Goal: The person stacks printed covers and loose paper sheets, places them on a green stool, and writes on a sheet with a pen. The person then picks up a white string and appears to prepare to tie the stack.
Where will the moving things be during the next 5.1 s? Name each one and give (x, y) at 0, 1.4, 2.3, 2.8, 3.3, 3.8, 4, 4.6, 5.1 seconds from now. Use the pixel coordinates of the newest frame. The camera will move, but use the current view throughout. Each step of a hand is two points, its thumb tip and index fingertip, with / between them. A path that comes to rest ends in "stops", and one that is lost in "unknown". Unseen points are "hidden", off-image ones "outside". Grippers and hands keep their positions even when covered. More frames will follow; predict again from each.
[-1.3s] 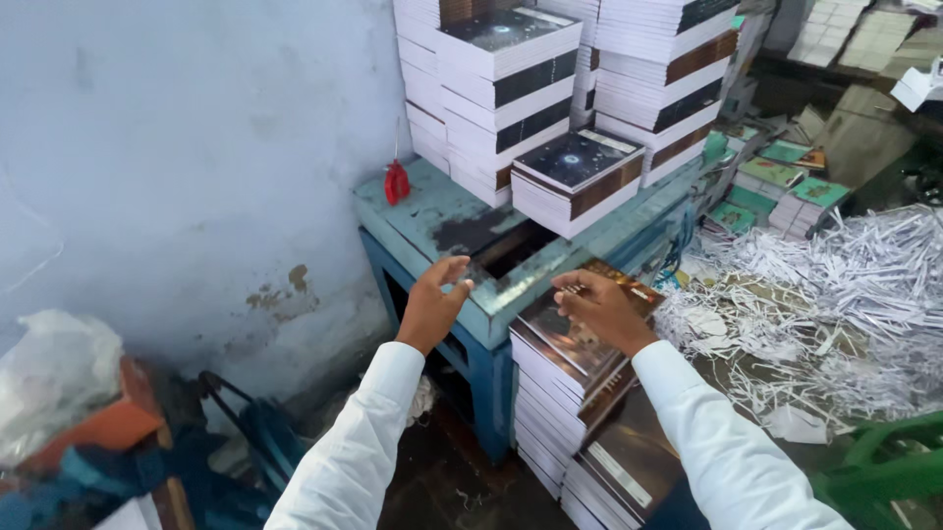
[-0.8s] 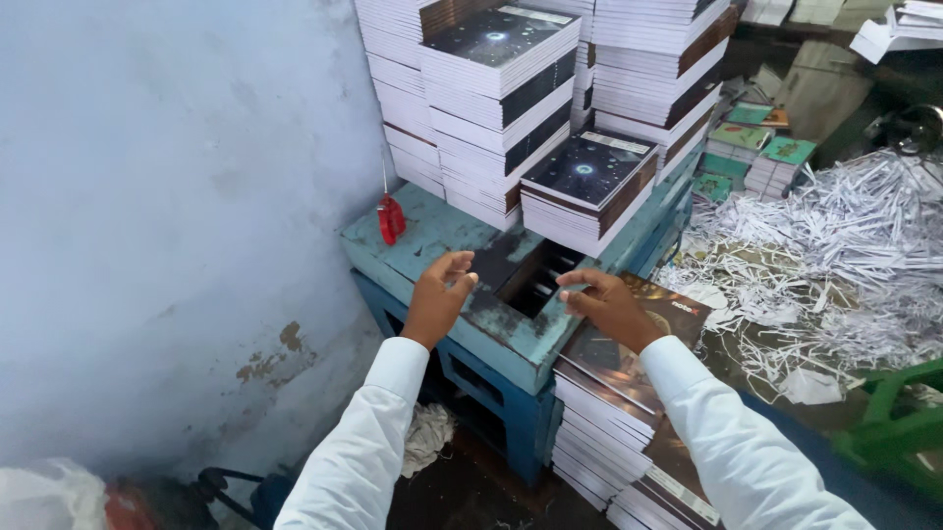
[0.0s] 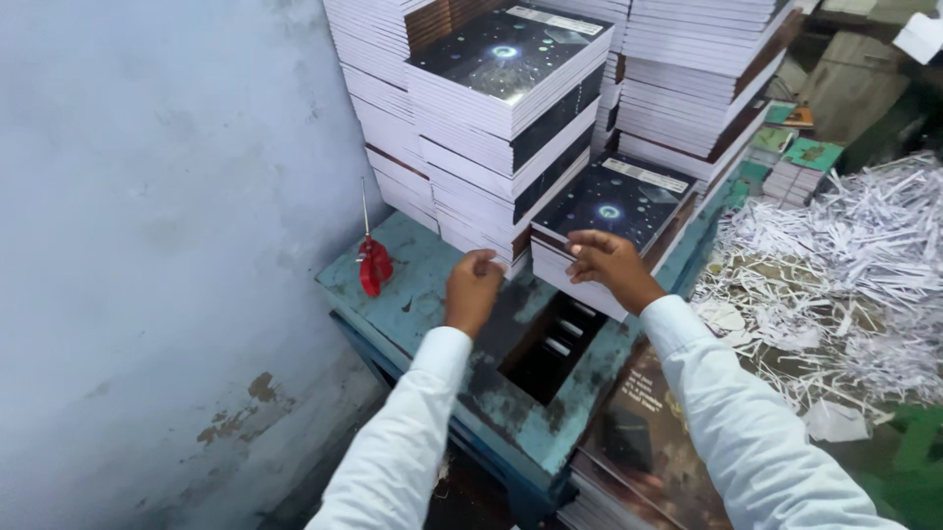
left hand: (501, 265)/(495, 255) (517, 227)/(467, 207) (519, 225)/(467, 204) (521, 223)/(465, 201) (518, 221)/(463, 200) (517, 221)/(460, 205) (518, 215)/(457, 201) (520, 221)/(453, 209) (506, 227)/(461, 211)
right hand: (577, 249)/(569, 240) (591, 163)/(587, 141) (593, 158)/(583, 142) (593, 171)/(582, 136) (579, 164)/(565, 137) (582, 170)/(572, 146) (586, 178)/(576, 149) (601, 191)/(604, 164) (610, 162)/(609, 159)

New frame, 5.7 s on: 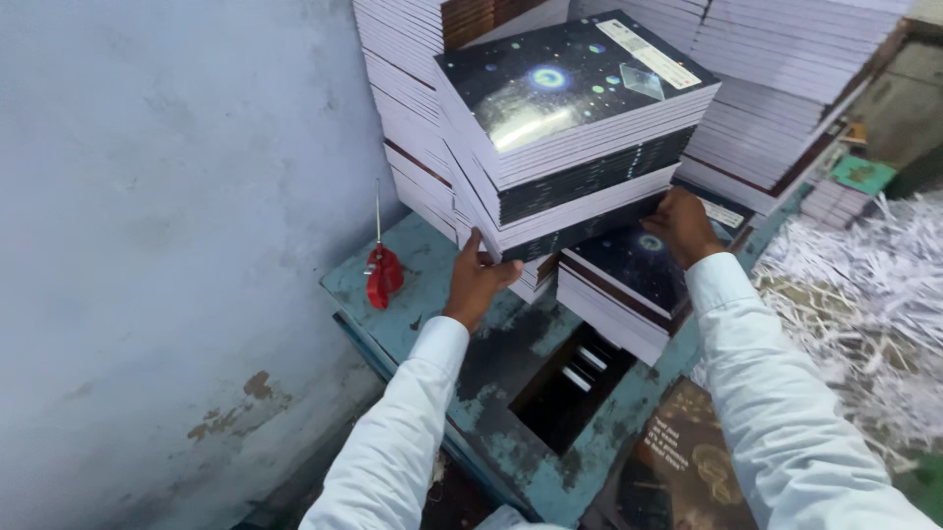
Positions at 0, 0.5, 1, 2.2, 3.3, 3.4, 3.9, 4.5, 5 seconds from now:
left hand: (518, 264)/(477, 230) (500, 269)/(481, 224) (506, 261)/(471, 219) (491, 182)/(444, 157) (507, 188)/(453, 153) (508, 189)/(453, 153) (501, 185)/(447, 152) (487, 180)/(449, 152) (481, 176)/(450, 155)
right hand: (668, 197)/(662, 201) (671, 231)/(661, 227) (662, 230)/(658, 239) (661, 234)/(646, 217) (645, 167)/(652, 138) stops

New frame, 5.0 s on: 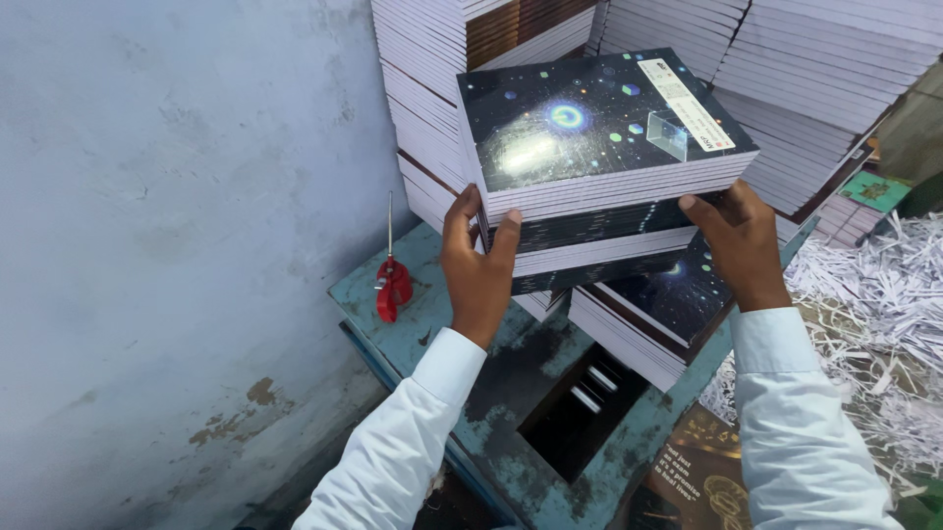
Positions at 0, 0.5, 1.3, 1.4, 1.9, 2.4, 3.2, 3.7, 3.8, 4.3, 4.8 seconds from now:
stack of notebooks with dark blue circuit-pattern covers: (594, 156) (596, 155) (597, 157) (595, 158) (600, 162) (597, 170) (597, 168) (590, 170) (590, 177) (600, 201) (582, 261)
left hand: (513, 216)/(478, 189) (510, 209)/(478, 186) (477, 202)/(476, 192) (448, 210)/(474, 202) (479, 238)/(503, 247) (470, 233)/(499, 238) (470, 212)/(494, 220) (463, 181)/(491, 191) (467, 196)/(478, 193) (478, 265)/(470, 230) (457, 292)/(472, 275)
right hand: (685, 201)/(690, 179) (689, 201)/(692, 180) (695, 208)/(698, 186) (728, 189)/(710, 198) (688, 209)/(658, 215) (695, 229)/(667, 233) (683, 216)/(673, 213) (681, 169)/(670, 167) (681, 172)/(671, 171) (692, 212)/(681, 208) (692, 268)/(678, 262)

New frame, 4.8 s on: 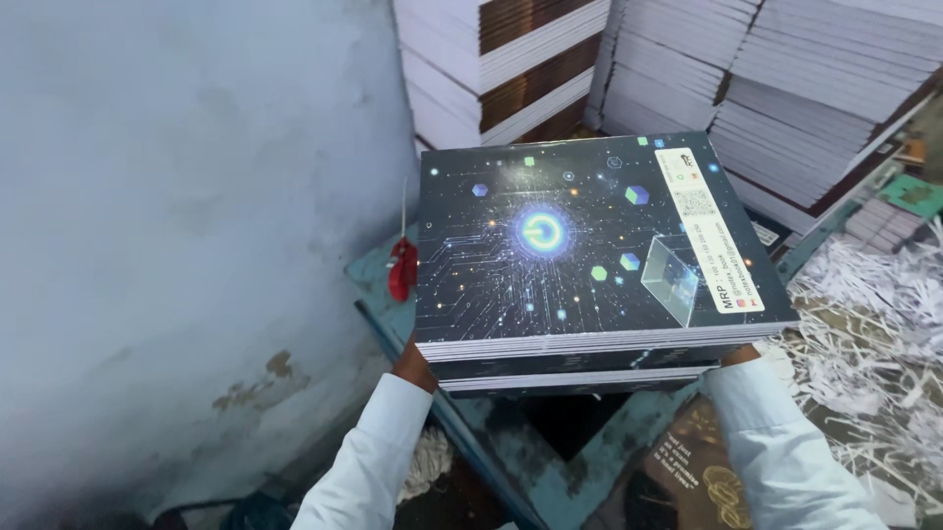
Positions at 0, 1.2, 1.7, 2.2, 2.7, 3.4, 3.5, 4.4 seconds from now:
stack of notebooks with dark blue circuit-pattern covers: (589, 250) outside outside outside outside outside outside outside
left hand: (465, 275)/(481, 260) outside outside outside outside unknown
right hand: (701, 261)/(689, 254) (593, 467)/(576, 444) outside/(534, 522) outside outside outside outside outside

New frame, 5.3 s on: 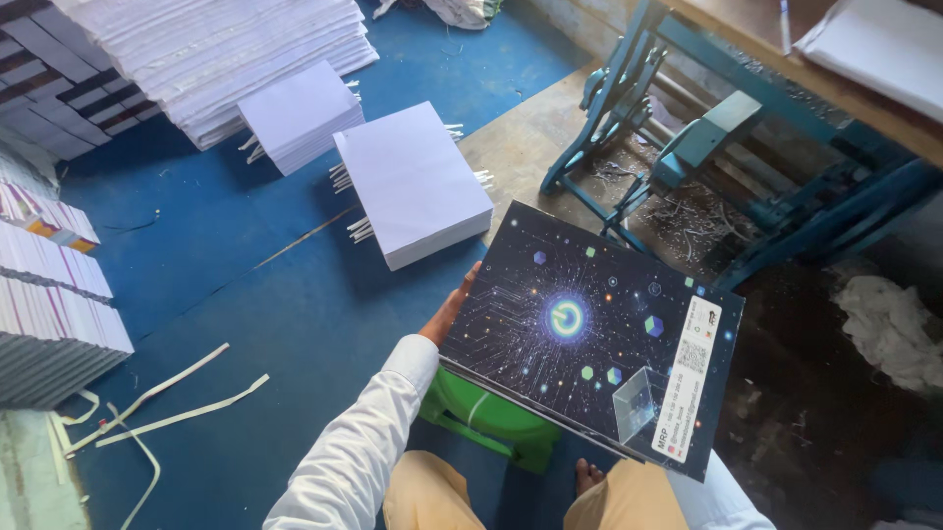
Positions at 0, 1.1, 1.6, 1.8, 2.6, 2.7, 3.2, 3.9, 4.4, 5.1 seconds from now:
stack of notebooks with dark blue circuit-pattern covers: (594, 337) (571, 376) (562, 388) (556, 392) (544, 384) (544, 386) (545, 386) (551, 360) (546, 359) (506, 367)
left hand: (471, 263)/(500, 279) (464, 293)/(471, 299) (460, 310)/(474, 340) (459, 310)/(474, 338) (486, 311)/(492, 292) (488, 310)/(489, 287) (474, 298)/(479, 319) (469, 316)/(473, 337) (494, 322)/(445, 319) (654, 376)/(618, 338)
right hand: (607, 457)/(620, 466) (609, 431)/(620, 441) (620, 415)/(623, 425) (625, 408)/(623, 417) (651, 379)/(613, 377) (658, 378)/(609, 379) (666, 381)/(619, 369) (661, 386)/(608, 382) (639, 376)/(635, 379) (744, 376)/(714, 359)

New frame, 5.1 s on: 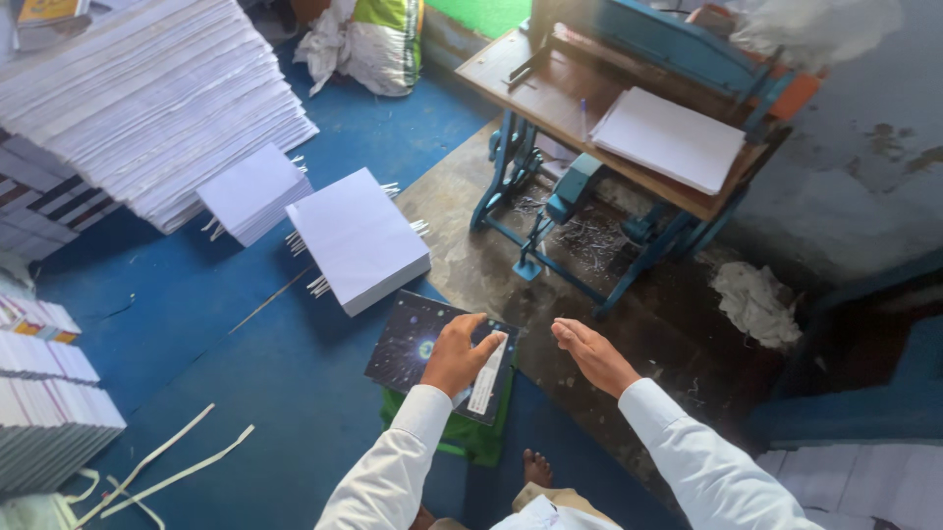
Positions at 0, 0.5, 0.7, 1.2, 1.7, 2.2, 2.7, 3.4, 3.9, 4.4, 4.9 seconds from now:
left hand: (499, 336)/(480, 317) (605, 357)/(588, 329) (646, 371)/(629, 339) (750, 428)/(738, 377) outside outside outside outside outside outside outside
right hand: (559, 326)/(555, 322) (661, 360)/(647, 354) (699, 381)/(678, 376) (810, 457)/(778, 441) outside outside outside outside outside outside outside

